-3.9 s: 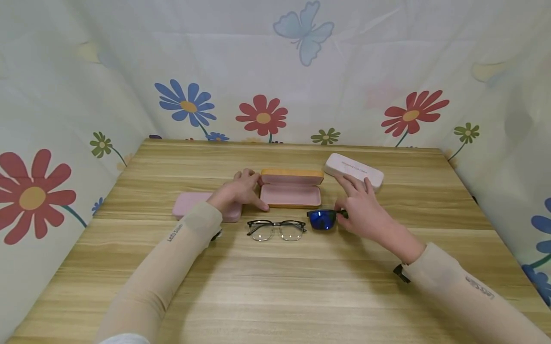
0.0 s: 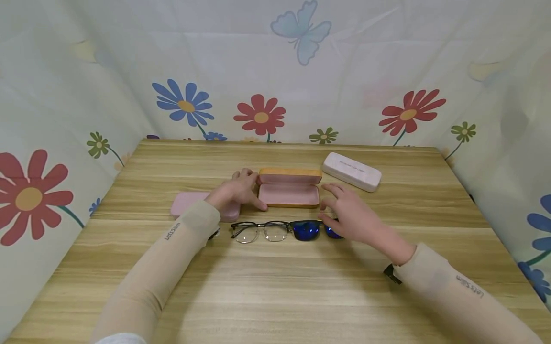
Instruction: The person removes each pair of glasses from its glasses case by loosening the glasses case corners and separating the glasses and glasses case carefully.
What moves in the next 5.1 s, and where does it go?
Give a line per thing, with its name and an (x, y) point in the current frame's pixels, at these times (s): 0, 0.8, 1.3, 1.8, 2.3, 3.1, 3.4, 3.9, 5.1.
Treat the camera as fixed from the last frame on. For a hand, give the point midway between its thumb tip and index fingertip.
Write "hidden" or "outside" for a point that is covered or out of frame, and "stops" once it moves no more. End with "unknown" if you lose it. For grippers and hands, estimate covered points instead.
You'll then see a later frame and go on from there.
left hand: (260, 196) (260, 195) (260, 196) (260, 196) (260, 195) (264, 177) stops
right hand: (314, 212) (314, 173) (309, 171) (309, 175) stops

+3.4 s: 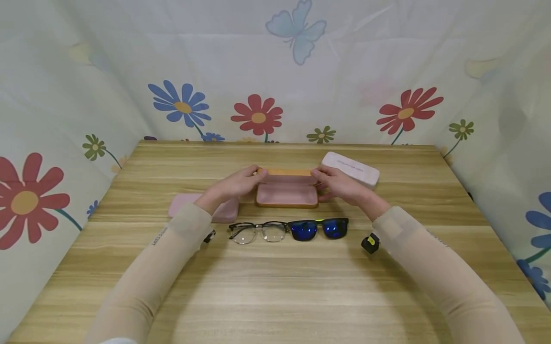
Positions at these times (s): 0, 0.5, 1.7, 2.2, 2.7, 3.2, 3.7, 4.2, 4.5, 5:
left hand: (262, 173) (262, 173) (265, 176) (264, 178) (264, 180) (264, 182) (264, 183) stops

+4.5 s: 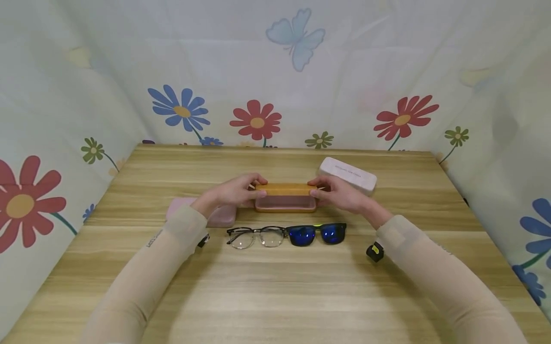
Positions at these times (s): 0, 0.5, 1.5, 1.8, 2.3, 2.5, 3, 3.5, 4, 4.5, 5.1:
orange glasses case: (286, 198) (286, 198) (286, 198) (286, 197) (287, 196) (287, 197) (287, 197) (287, 197) (284, 195) (274, 192) (261, 189)
left hand: (263, 189) (263, 190) (263, 192) (263, 192) (263, 194) (263, 195) (263, 196) (265, 196) (264, 191) (254, 187) (242, 185)

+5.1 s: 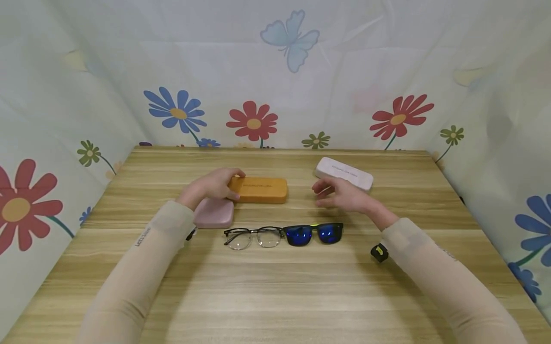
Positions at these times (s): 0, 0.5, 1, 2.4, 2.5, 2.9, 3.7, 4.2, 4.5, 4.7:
orange glasses case: (258, 189) (258, 190) (254, 189) (218, 190) (215, 190) (210, 190) stops
left hand: (239, 186) (239, 186) (235, 186) (199, 186) (196, 187) (191, 187) (188, 187) (190, 188) (195, 184) (199, 180)
right hand: (308, 195) (288, 192) (275, 188) (282, 191) (285, 191) (298, 189) (319, 181) (336, 175) (344, 174) (346, 176)

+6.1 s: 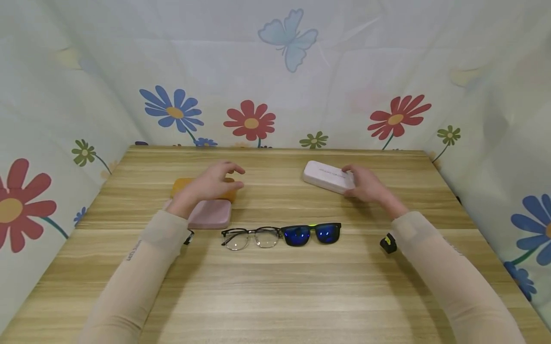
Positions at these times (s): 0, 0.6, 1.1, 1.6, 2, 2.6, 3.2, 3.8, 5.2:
white glasses case: (331, 178) (320, 180) (311, 182) (302, 186) (296, 189) (291, 193) (291, 198) stops
left hand: (239, 179) (251, 183) (264, 183) (272, 183) (275, 185) (272, 190) (270, 196) (263, 196) (262, 198)
right hand: (336, 180) (326, 183) (318, 185) (308, 188) (302, 191) (298, 194) (299, 197) stops

